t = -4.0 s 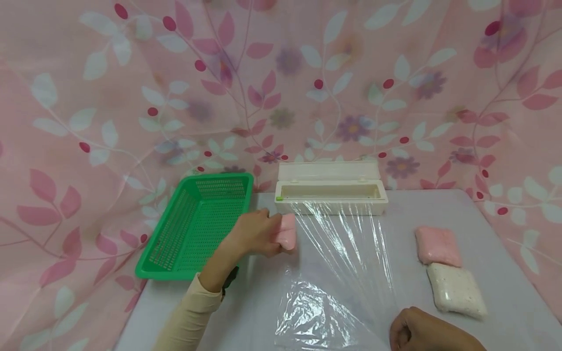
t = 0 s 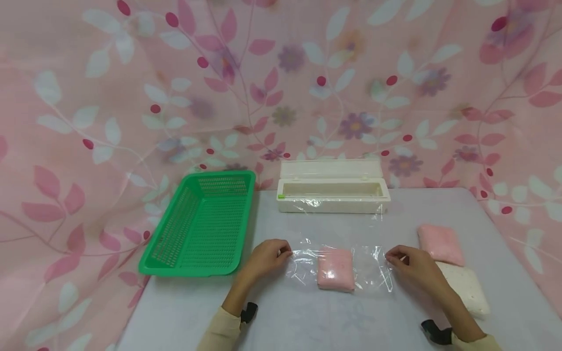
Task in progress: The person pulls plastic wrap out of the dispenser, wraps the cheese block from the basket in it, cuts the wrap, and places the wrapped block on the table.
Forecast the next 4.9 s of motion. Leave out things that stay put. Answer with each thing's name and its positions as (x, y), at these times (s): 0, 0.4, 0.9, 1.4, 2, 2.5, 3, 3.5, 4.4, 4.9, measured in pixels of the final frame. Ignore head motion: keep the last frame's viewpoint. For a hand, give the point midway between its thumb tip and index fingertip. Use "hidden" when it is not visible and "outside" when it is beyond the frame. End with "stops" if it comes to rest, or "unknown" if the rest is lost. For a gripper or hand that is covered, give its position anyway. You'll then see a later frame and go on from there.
pink cheese block: (335, 269) (335, 269) (335, 269) (335, 270) (336, 244) (332, 229) (329, 222) (330, 223) (328, 225) (328, 219)
clear plastic wrap sheet: (338, 258) (336, 256) (336, 256) (335, 255) (335, 237) (333, 224) (330, 221) (330, 221) (329, 222) (325, 225)
left hand: (289, 257) (290, 262) (293, 256) (320, 285) (319, 244) (317, 219) (313, 216) (312, 221) (309, 221) (290, 217)
right hand: (387, 259) (381, 266) (379, 260) (350, 279) (347, 239) (343, 218) (340, 215) (340, 217) (340, 219) (311, 196)

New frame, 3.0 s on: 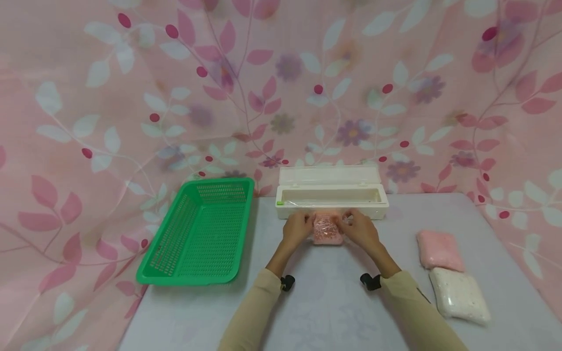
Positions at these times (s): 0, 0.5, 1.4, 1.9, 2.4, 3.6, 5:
clear plastic wrap sheet: (328, 226) (329, 226) (327, 228) (323, 230) (305, 229) (316, 227) (316, 227)
small green slide cutter: (279, 204) (279, 204) (279, 204) (279, 204) (280, 201) (281, 203) (302, 203)
left hand: (311, 222) (311, 227) (308, 227) (289, 223) (291, 219) (279, 202) (278, 202)
right hand: (339, 220) (339, 223) (338, 224) (309, 202) (277, 202) (278, 204) (301, 203)

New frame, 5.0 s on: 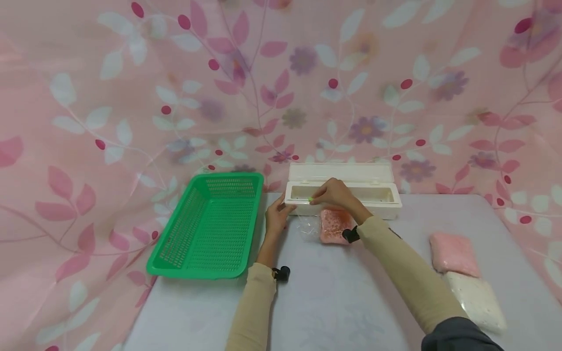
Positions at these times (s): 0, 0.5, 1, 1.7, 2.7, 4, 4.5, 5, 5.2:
pink cheese block: (335, 226) (335, 226) (335, 226) (335, 226) (335, 226) (337, 229) (341, 235) (339, 238) (339, 243)
clear plastic wrap sheet: (333, 226) (333, 226) (333, 226) (344, 232) (350, 241) (347, 247) (359, 258) (359, 258) (359, 263)
small green slide cutter: (312, 201) (379, 202) (397, 202) stops
left hand: (287, 199) (287, 198) (288, 200) (290, 211) (310, 222) (314, 219) stops
right hand: (310, 201) (378, 203) unknown

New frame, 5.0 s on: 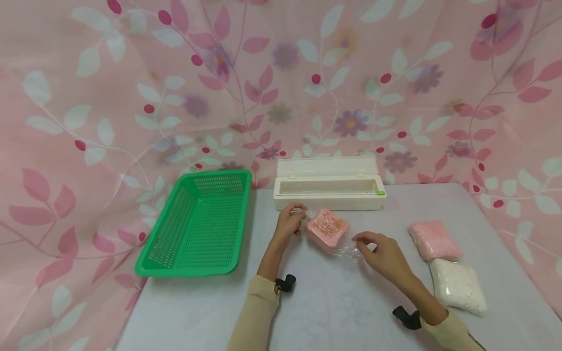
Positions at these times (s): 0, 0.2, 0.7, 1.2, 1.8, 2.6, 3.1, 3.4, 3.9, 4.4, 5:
pink cheese block: (327, 229) (326, 235) (327, 252) (326, 253) (326, 250) (326, 256) (326, 259) (325, 259) (325, 259) (324, 254) (327, 254)
clear plastic wrap sheet: (329, 233) (328, 240) (329, 256) (327, 257) (327, 252) (326, 252) (326, 255) (325, 255) (325, 254) (328, 254) (331, 256)
left hand: (304, 212) (306, 214) (321, 223) (314, 221) (318, 279) (315, 265) (317, 258) (312, 254) (311, 254) (317, 241) (323, 260)
right hand: (355, 244) (348, 255) (334, 289) (335, 291) (333, 275) (329, 264) (334, 262) (333, 263) (332, 262) (353, 244) (358, 241)

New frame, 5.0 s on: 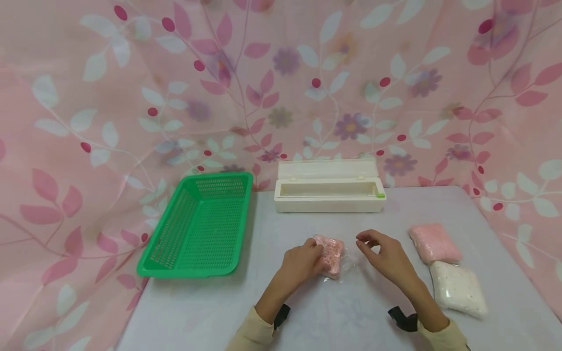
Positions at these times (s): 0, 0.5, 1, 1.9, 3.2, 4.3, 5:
left hand: (322, 262) (319, 261) (318, 251) (335, 283) (319, 264) (321, 264) (318, 269)
right hand: (357, 243) (356, 244) (356, 248) (347, 285) (338, 262) (333, 264) (336, 269)

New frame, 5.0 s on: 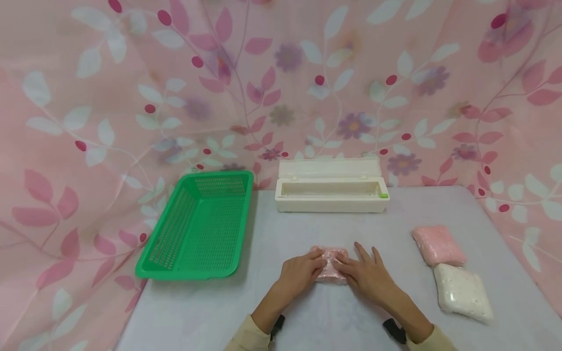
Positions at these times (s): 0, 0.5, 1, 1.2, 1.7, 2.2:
left hand: (319, 270) (316, 274) (317, 269) (320, 264) (313, 258) (311, 260)

